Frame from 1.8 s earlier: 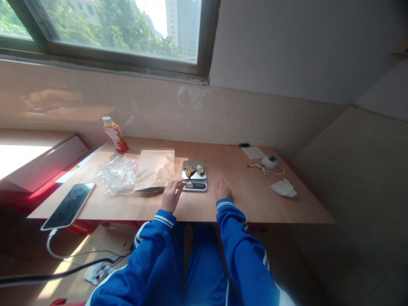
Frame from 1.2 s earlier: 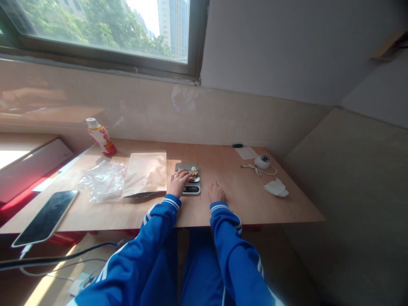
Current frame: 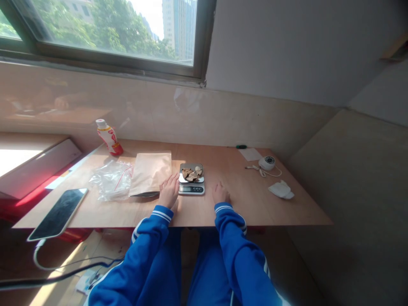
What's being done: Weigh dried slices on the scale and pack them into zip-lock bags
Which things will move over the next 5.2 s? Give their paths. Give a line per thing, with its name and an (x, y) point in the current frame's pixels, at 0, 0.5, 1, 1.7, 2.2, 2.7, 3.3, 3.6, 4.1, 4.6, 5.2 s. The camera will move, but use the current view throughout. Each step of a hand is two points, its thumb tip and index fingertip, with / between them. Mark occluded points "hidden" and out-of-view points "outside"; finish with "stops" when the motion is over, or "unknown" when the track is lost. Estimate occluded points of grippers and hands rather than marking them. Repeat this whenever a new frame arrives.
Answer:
clear zip-lock bag: hidden (110, 178) (113, 177) (195, 210) (192, 221) (182, 204) (182, 197) (182, 198) (184, 200) (183, 198) (186, 181)
bunch of dried slices: (192, 176) (192, 176) (192, 176) (192, 176) (192, 176) (192, 176) (192, 176) (188, 177) (179, 189) (181, 191) hidden
left hand: (177, 183)/(179, 176) (117, 180)/(111, 176) (127, 181)/(123, 182) (186, 224)/(188, 207) (188, 219)/(189, 213) (175, 201)/(176, 204) (177, 197)/(177, 204) (178, 196)/(177, 204) (176, 198)/(178, 203) (174, 198)/(177, 197) (170, 198)/(176, 199)
right hand: (217, 186)/(217, 186) (217, 186)/(217, 186) (217, 186)/(217, 186) (192, 220)/(190, 214) (190, 213)/(191, 218) (197, 183)/(195, 177) (193, 177)/(192, 176) (191, 179)/(192, 177) (181, 187)/(180, 190) (178, 197)/(177, 197) (186, 187)/(185, 190)

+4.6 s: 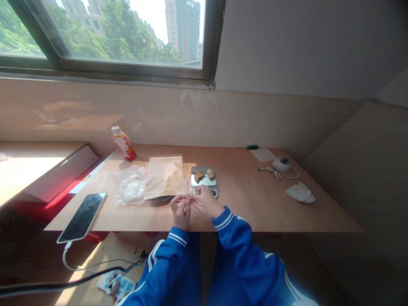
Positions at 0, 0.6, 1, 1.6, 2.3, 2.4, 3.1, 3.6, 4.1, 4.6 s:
clear zip-lock bag: (197, 202) (200, 185) (199, 199) (198, 199) (196, 199) (196, 200) (198, 201) (201, 201) (200, 203) (193, 204)
pale round dried slice: (210, 173) (210, 173) (210, 173) (211, 176) (196, 188) (196, 190) (201, 202) hidden hidden hidden
brown dried slice: (199, 176) (199, 176) (199, 176) (199, 176) (199, 176) (199, 176) (199, 176) (198, 176) (204, 187) hidden
left hand: (188, 203)/(190, 201) (184, 202)/(190, 203) (202, 208)/(203, 197) (201, 204)/(202, 198) (201, 204)/(201, 192) (201, 204)/(201, 193) (200, 208)/(203, 190) (197, 201)/(202, 192) (194, 198)/(197, 188) (188, 199)/(190, 190)
right hand: (192, 201)/(190, 201) (200, 192)/(199, 194) (205, 189)/(201, 190) (212, 179)/(208, 173) (201, 190)/(200, 183) (201, 189)/(199, 184) (208, 195)/(206, 196) (199, 180)/(197, 174) (210, 185)/(209, 188) (204, 196)/(204, 185)

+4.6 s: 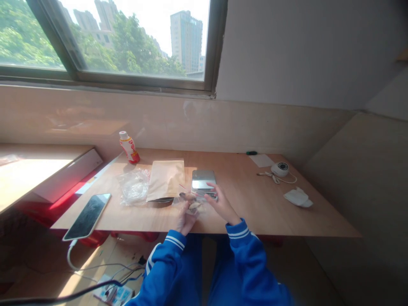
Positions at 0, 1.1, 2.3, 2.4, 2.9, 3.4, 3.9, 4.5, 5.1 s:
clear zip-lock bag: (194, 205) (205, 208) (206, 213) (205, 213) (206, 214) (208, 213) (207, 214) (204, 213) (203, 211)
left hand: (189, 201)/(191, 192) (190, 200)/(191, 199) (190, 200)/(190, 200) (191, 200)/(191, 201) (193, 202)/(193, 201) stops
right hand: (204, 196)/(205, 186) (221, 199)/(220, 198) (223, 201)/(221, 202) (224, 201)/(222, 202) (221, 202)/(219, 201) (222, 202)/(221, 202) (219, 203)/(218, 202) (210, 202)/(209, 200) (210, 201)/(210, 200)

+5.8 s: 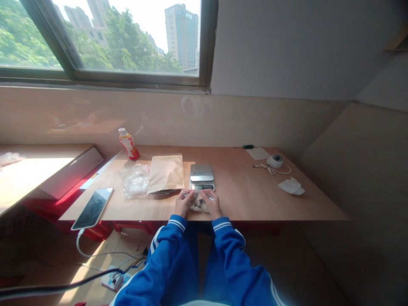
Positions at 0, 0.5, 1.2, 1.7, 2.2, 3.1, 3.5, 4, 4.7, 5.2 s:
clear zip-lock bag: (199, 202) (198, 203) (199, 204) (198, 202) (231, 192) (230, 174) stops
left hand: (193, 192)/(192, 191) (196, 193)/(195, 193) (195, 193)/(194, 192) (186, 189)/(192, 193) (183, 188)/(193, 193) (185, 192)/(192, 193) (158, 192)/(162, 182) (159, 182)/(159, 177) (164, 187)/(164, 182) (163, 184)/(163, 180)
right hand: (202, 192)/(202, 193) (200, 193)/(200, 195) (203, 192)/(202, 192) (213, 189)/(209, 194) (244, 179)/(241, 187) (221, 175)/(227, 168) (181, 205)/(176, 197) (171, 197)/(168, 195) (169, 193)/(167, 190) (182, 193)/(180, 185)

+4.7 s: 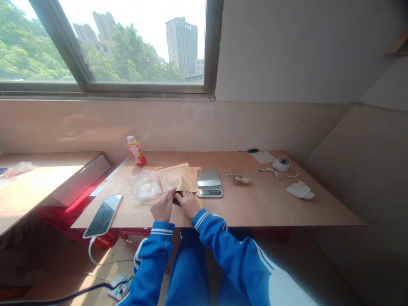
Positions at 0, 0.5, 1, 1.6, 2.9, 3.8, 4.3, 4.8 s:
dark dried slices: hidden (191, 194) (204, 173) stops
left hand: (173, 193)/(173, 188) (172, 190)/(171, 186) (171, 191)/(170, 187) (173, 192)/(172, 187) (168, 183)/(168, 180) (174, 191)/(174, 188) (176, 194)/(176, 191) (177, 196)/(177, 192)
right hand: (178, 199)/(175, 196) (192, 198)/(189, 191) (209, 177)/(206, 166) (186, 201)/(179, 199) (203, 178)/(202, 172) (181, 194)/(179, 194) (185, 195)/(183, 196) (187, 198)/(184, 198)

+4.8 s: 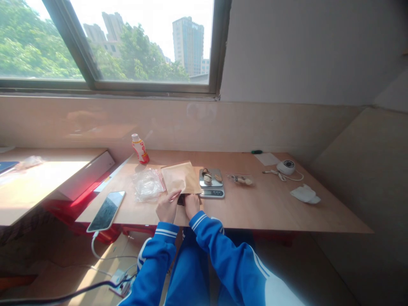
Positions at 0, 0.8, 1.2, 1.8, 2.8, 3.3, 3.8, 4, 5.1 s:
clear zip-lock bag: hidden hidden hidden hidden hidden hidden (147, 179) (141, 178) (195, 199)
thin dried slice: hidden (188, 197) (210, 186) (217, 179) stops
left hand: (179, 194)/(179, 191) (178, 193)/(178, 190) (175, 193)/(175, 190) (177, 192)/(177, 189) (171, 193)/(171, 191) (168, 196)/(174, 189) (156, 190)/(155, 188) (149, 185)/(148, 184) (198, 207)/(197, 201)
right hand: (188, 197)/(186, 197) (189, 200)/(186, 196) (211, 192)/(211, 188) (200, 200)/(194, 198) (211, 177)/(210, 176) (215, 170)/(214, 170) (229, 198)/(226, 199) (223, 212)/(219, 215) (201, 204)/(197, 202)

